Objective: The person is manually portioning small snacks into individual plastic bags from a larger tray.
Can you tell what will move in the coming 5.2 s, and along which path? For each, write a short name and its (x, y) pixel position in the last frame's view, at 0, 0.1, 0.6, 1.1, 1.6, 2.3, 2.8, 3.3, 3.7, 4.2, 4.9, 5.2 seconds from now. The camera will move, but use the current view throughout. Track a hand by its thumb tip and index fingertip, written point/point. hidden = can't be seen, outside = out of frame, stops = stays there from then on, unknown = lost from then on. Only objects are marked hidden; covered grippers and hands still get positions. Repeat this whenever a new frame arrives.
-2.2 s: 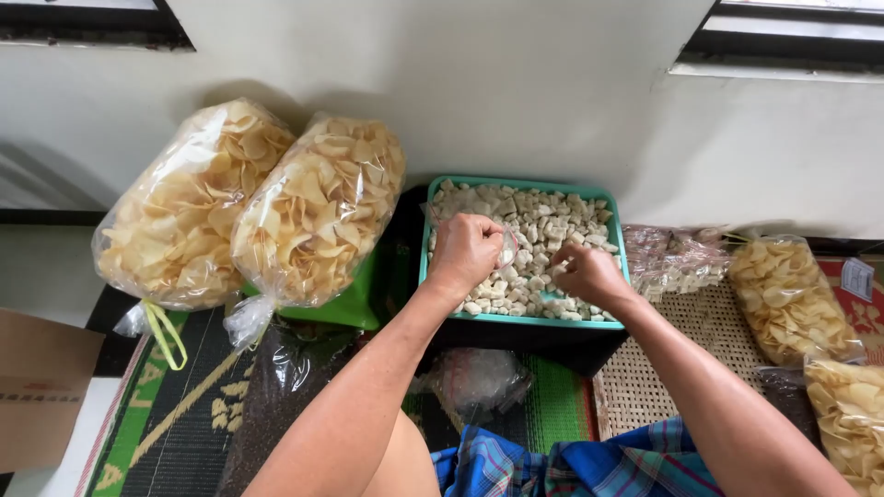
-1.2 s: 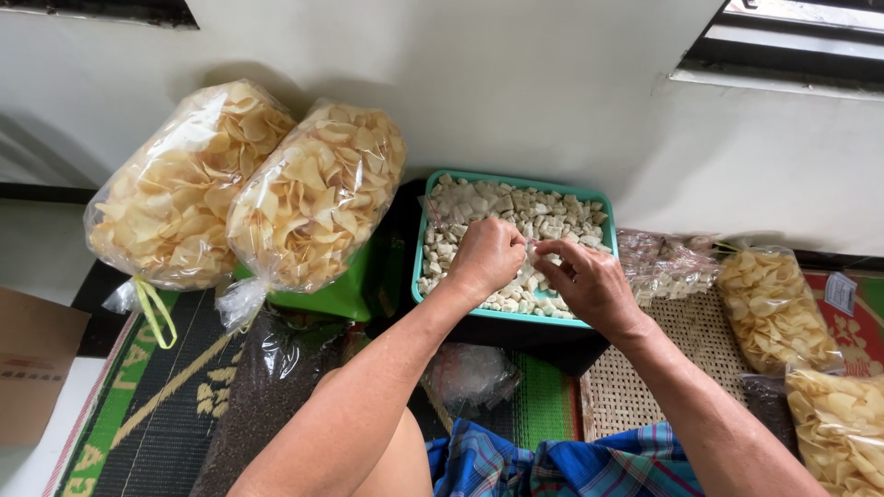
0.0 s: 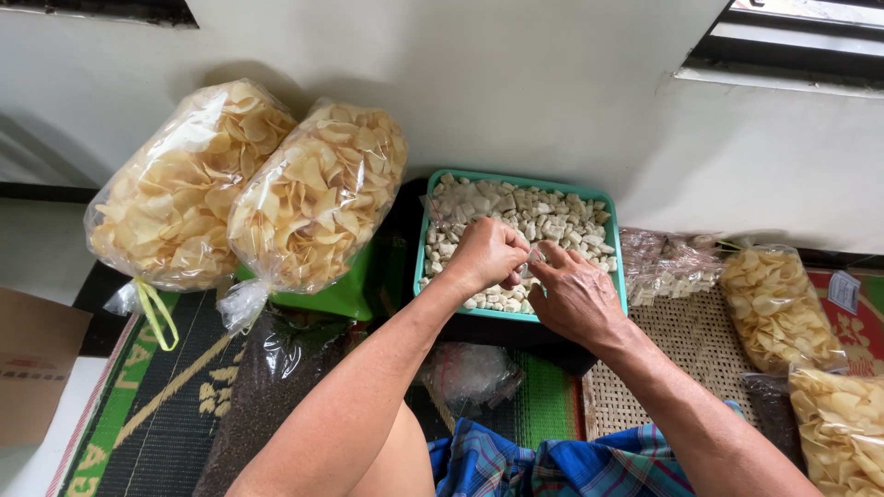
small clear zip bag with snack pieces: (530, 265) (529, 264) (514, 251) (512, 254) (530, 259) (534, 261) (530, 267) (516, 258) (517, 261) (526, 267) (528, 272) (526, 275)
left hand: (517, 257)/(527, 266) (516, 257)/(527, 265) (503, 244)/(512, 243) (500, 247)/(516, 245) (516, 251)/(530, 250) (521, 256)/(536, 256) (519, 257)/(533, 259) (504, 253)/(519, 251) (503, 253)/(519, 250) (513, 257)/(527, 264) stops
right hand: (536, 286)/(530, 271) (538, 291)/(527, 273) (527, 307)/(535, 285) (539, 299)/(536, 297) (538, 257)/(542, 244) (548, 241)/(546, 237) (540, 281)/(531, 278) (527, 302)/(533, 287) (530, 296)/(535, 284) (527, 266)/(529, 248) (531, 272)/(536, 260) (538, 274)/(534, 264)

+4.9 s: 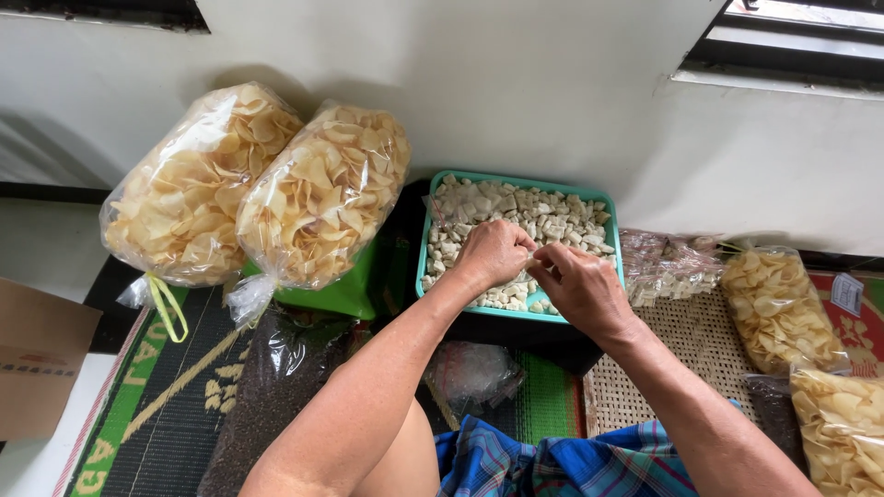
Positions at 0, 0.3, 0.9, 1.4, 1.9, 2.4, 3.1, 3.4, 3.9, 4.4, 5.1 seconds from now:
small clear zip bag with snack pieces: (530, 269) (528, 272) (531, 257) (533, 245) (532, 244) (528, 250) (538, 244) (534, 248) (534, 250) (536, 249) (532, 267)
left hand: (519, 257)/(534, 267) (519, 256)/(534, 261) (541, 277)/(532, 250) (536, 281)/(528, 261) (539, 282)/(528, 269) (542, 291)/(529, 278) (543, 273)/(529, 265) (545, 278)/(530, 266) (536, 275)/(532, 265) (549, 276)/(535, 265) (549, 246)/(545, 243)
right hand: (533, 269)/(538, 257) (540, 271)/(536, 261) (543, 262)/(552, 258) (553, 249)/(555, 246) (552, 248)/(555, 240) (549, 259)/(546, 249) (555, 252)/(557, 241) stops

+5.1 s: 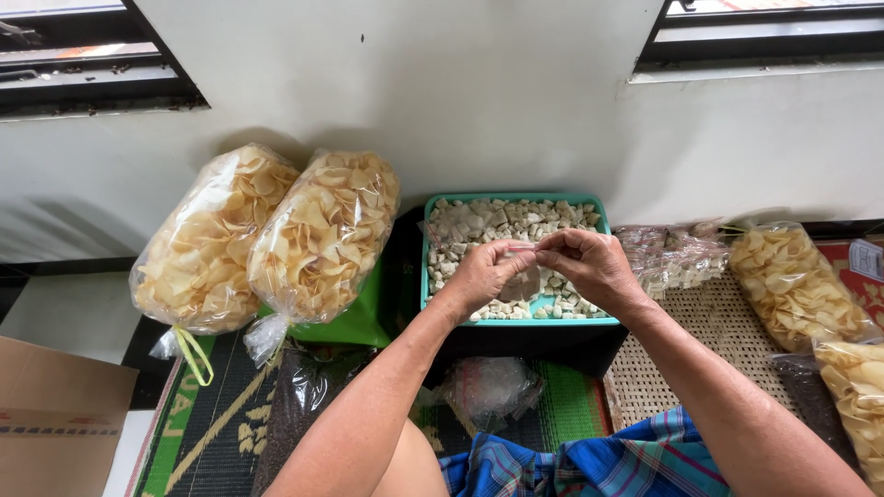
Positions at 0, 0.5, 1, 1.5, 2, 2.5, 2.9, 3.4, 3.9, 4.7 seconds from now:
small clear zip bag with snack pieces: (521, 275) (518, 266) (516, 269) (518, 276) (529, 257) (529, 259) (527, 263) (529, 272) (524, 276) (540, 284)
left hand: (533, 253)/(531, 251) (533, 257)/(529, 250) (524, 245)/(532, 252) (528, 249)/(535, 246) (530, 269)/(526, 255) (528, 248)/(530, 250) (541, 284)/(532, 265) (534, 258)/(532, 252) (528, 255)/(529, 255) (542, 253)/(542, 256)
right hand: (538, 258)/(540, 251) (535, 258)/(540, 256) (538, 261)/(536, 256) (532, 275)/(530, 266) (543, 259)/(545, 254) (541, 265)/(537, 258) (540, 260)/(543, 251) (546, 257)/(546, 248) (538, 257)/(540, 254) (563, 274)/(563, 265)

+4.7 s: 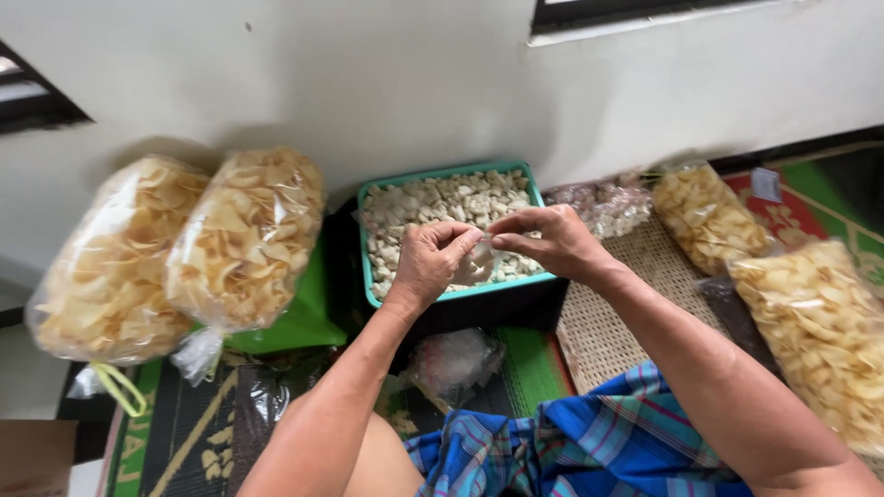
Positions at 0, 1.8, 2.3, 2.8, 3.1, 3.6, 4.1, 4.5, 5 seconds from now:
small clear zip bag with snack pieces: (474, 258) (616, 250) (617, 246) hidden hidden hidden hidden hidden hidden
small clear zip bag: (389, 211) (389, 211) (389, 211) (389, 211) (389, 211) (389, 211) (391, 209) (413, 193) (437, 212)
right hand: (493, 245)/(493, 236) (609, 260)/(615, 258) (609, 256)/(616, 251) (619, 244)/(621, 242) (566, 193)/(563, 191) (417, 218)/(413, 198) (419, 201)/(419, 183) (433, 184)/(433, 180) (463, 195)/(460, 185)

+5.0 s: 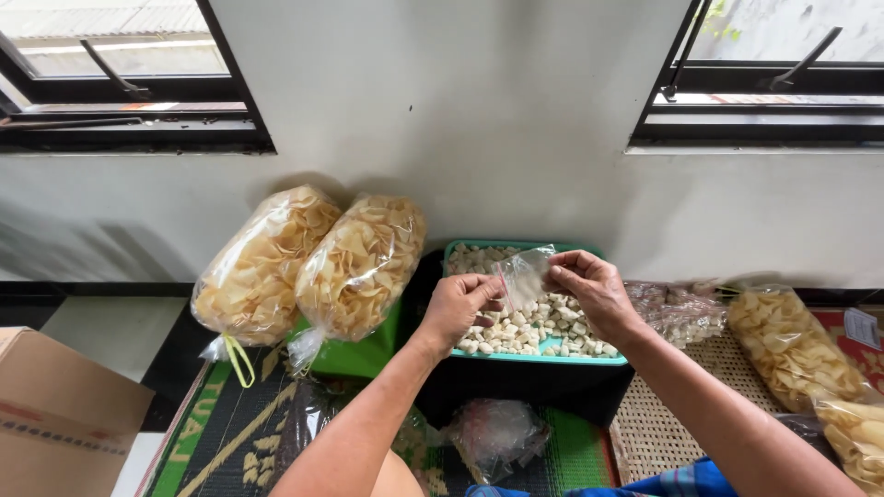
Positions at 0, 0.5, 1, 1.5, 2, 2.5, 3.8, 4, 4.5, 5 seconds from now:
small clear zip bag: (525, 276) (543, 298) (538, 315) (527, 326) (526, 326) (531, 328) (536, 318) (536, 312) stops
left hand: (497, 283)/(500, 284) (529, 302)/(525, 309) (544, 309)/(541, 315) (535, 312)/(530, 319) (527, 316)/(527, 328) (537, 314)/(534, 326) (518, 312)/(528, 317) (519, 307)/(525, 311) (516, 302)/(523, 302) (524, 301)/(530, 302)
right hand: (554, 266)/(551, 257) (543, 305)/(547, 294) (544, 315)/(543, 307) (528, 324)/(528, 312) (529, 332)/(527, 317) (539, 318)/(533, 321) (545, 315)/(547, 308) (553, 314)/(555, 312) (538, 360)/(550, 341) (564, 329)/(561, 319)

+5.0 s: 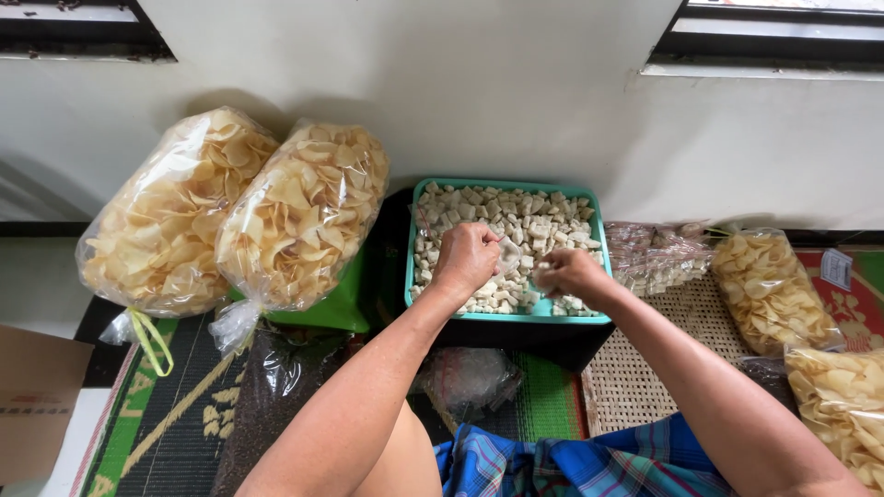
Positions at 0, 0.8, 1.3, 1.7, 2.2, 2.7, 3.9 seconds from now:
left hand: (496, 249)/(503, 249) (500, 254)/(509, 256) (500, 251)/(510, 255) (501, 252)/(513, 256) (499, 245)/(507, 247) (505, 244)/(514, 245) (478, 234)/(485, 230)
right hand: (539, 276)/(536, 264) (526, 257)/(527, 239) (533, 253)/(523, 236) (524, 256)/(523, 241) (519, 275)/(518, 244) (534, 276)/(525, 266) (513, 304)/(521, 286)

